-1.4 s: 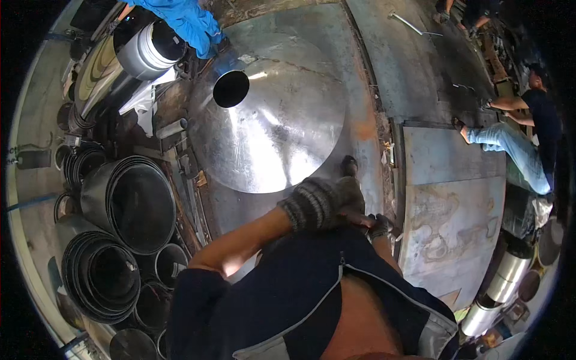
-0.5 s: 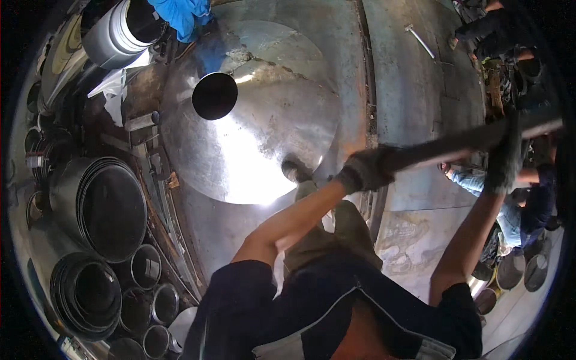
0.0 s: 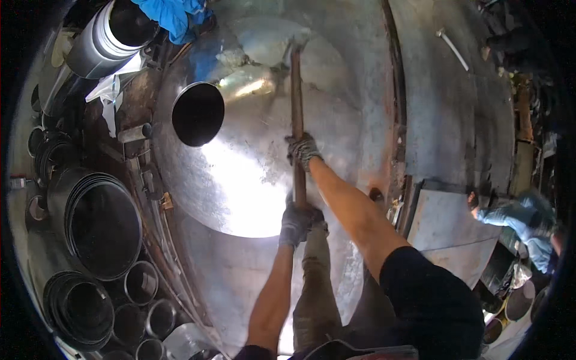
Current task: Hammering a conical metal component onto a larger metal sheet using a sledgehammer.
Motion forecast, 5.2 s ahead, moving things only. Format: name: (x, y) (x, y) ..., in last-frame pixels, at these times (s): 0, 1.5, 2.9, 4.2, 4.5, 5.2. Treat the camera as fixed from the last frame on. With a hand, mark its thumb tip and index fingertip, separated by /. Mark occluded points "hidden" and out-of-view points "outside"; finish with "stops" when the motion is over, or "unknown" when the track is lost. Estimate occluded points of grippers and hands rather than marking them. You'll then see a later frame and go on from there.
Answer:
long-handled sledgehammer: (298, 121) (315, 102) (347, 124) (389, 125) (384, 164) (463, 226)
left hand: (315, 214)/(309, 205) (332, 163)/(327, 165) (339, 191)/(332, 178) (354, 178)/(347, 169) (320, 247)/(316, 239) (385, 236)/(384, 219)
right hand: (283, 135)/(292, 137) (301, 106)/(307, 110) (357, 119)/(355, 119) (375, 125)/(373, 126) (362, 182)/(357, 170) (494, 216)/(490, 216)

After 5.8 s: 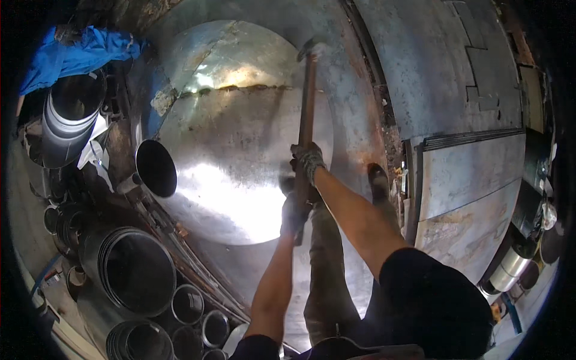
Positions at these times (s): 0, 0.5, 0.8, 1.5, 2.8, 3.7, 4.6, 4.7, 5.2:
long-handled sledgehammer: (307, 130) (379, 280) (434, 245) (303, 95) (312, 110) (421, 225) (355, 193) (363, 187) (419, 179)
left hand: (311, 209)/(302, 202) (320, 345)/(311, 333) (320, 267)/(316, 251) (327, 185)/(314, 180) (324, 196)/(311, 192) outside outside outside outside
right hand: (301, 141)/(298, 145) (411, 220)/(407, 228) (524, 203)/(516, 210) (292, 118)/(297, 118) (323, 104)/(323, 112) (442, 143)/(436, 155) (454, 170)/(448, 181) (456, 167)/(451, 179) (461, 146)/(459, 155)

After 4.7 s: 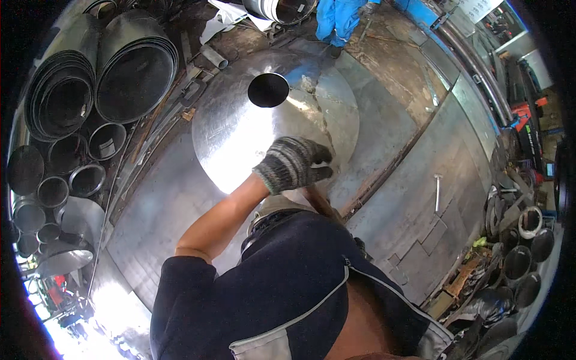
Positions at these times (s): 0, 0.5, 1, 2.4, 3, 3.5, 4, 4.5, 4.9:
long-handled sledgehammer: (324, 209) (342, 237) (336, 210) (281, 85) (265, 80) (260, 134) (290, 41) (273, 87) (295, 46)
left hand: (329, 171)/(325, 157) (345, 210)/(336, 190) (266, 250)/(263, 237) (307, 147)/(296, 148) (296, 111)/(294, 118) (271, 225)/(255, 222) (290, 125)/(281, 117) (293, 139)/(288, 143) (299, 128)/(290, 125)
right hand: (365, 243)/(359, 244) (372, 244)/(368, 245) (385, 178)/(382, 183) (269, 94)/(273, 94) (255, 81)/(262, 83) (247, 112)/(249, 117) (275, 18)/(280, 21) (263, 85)/(266, 87) (277, 48)/(278, 49)

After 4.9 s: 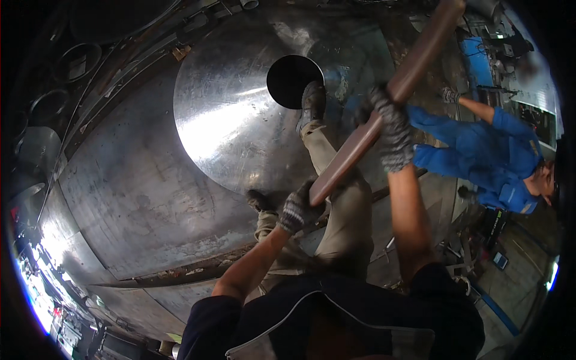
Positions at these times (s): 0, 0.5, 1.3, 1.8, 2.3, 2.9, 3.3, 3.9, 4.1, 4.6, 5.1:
long-handled sledgehammer: (392, 99) (300, 107) (319, 94) (387, 105) (323, 114) (370, 91) (345, 137) (336, 71) (288, 111) (241, 232) (284, 259)
left hand: (325, 201)/(315, 182) (317, 189)/(306, 187) (331, 181)/(319, 177) (322, 193)/(311, 173) (309, 201)/(296, 193) (332, 175)/(318, 159) (311, 219)/(301, 203) (344, 163)/(330, 150) (316, 199)/(309, 195) (238, 321)/(226, 315) (240, 317)/(229, 300)
right hand: (373, 95)/(371, 93) (285, 91)/(291, 95) (307, 78)/(311, 82) (370, 99)/(370, 101) (312, 99)/(314, 99) (371, 65)/(372, 67) (340, 121)/(340, 124) (324, 29)/(321, 35) (268, 93)/(274, 95) (232, 199)/(234, 204) (306, 218)/(305, 222)

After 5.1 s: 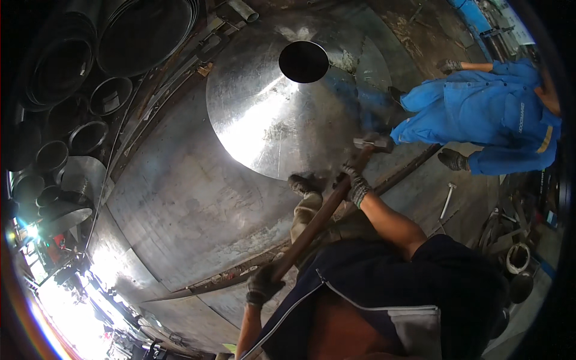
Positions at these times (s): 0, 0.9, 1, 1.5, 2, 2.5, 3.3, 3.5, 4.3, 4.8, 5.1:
long-handled sledgehammer: (326, 211) (378, 216) (377, 215) (349, 214) (301, 224) (292, 226) (340, 134) (298, 113) (284, 122) (291, 158) (294, 126)
left hand: (285, 283)/(273, 265) (393, 236)/(386, 207) (392, 238)/(385, 209) (336, 245)/(330, 217) (240, 256)/(250, 221) (238, 254)/(244, 221) (260, 148)/(263, 135) (236, 145)/(236, 134) (225, 141)/(226, 135) (227, 161)/(228, 154) (231, 143)/(228, 138)
right hand: (341, 169)/(341, 174) (387, 199)/(382, 198) (386, 196)/(381, 195) (372, 188)/(367, 187) (337, 207)/(333, 206) (336, 213)/(330, 210) (357, 127)/(353, 125) (312, 102)/(305, 99) (276, 111)/(275, 115) (292, 139)/(288, 140) (311, 110)/(303, 110)

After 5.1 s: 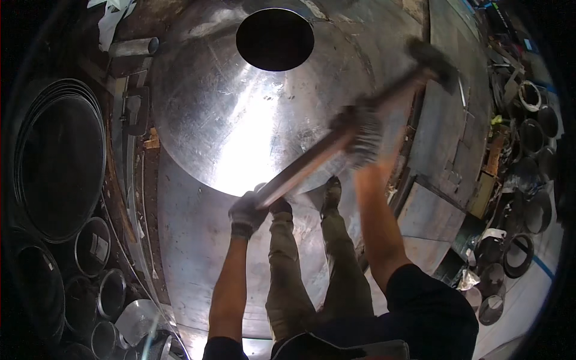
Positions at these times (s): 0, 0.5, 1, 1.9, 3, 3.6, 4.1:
long-handled sledgehammer: (347, 132) (356, 247) (393, 129) (370, 251) (256, 306) (249, 130) (163, 200)
left hand: (273, 205)/(262, 201) (289, 294)/(275, 288) (288, 182)/(283, 169) (266, 231)/(267, 221) (170, 279)/(182, 265) (151, 144)/(157, 133) (89, 202)/(89, 184)
right hand: (363, 99)/(354, 106) (372, 212)/(368, 220) (380, 124)/(376, 116) (422, 253)/(412, 248) (284, 304)/(279, 305) (231, 119)/(232, 118) (166, 177)/(171, 180)

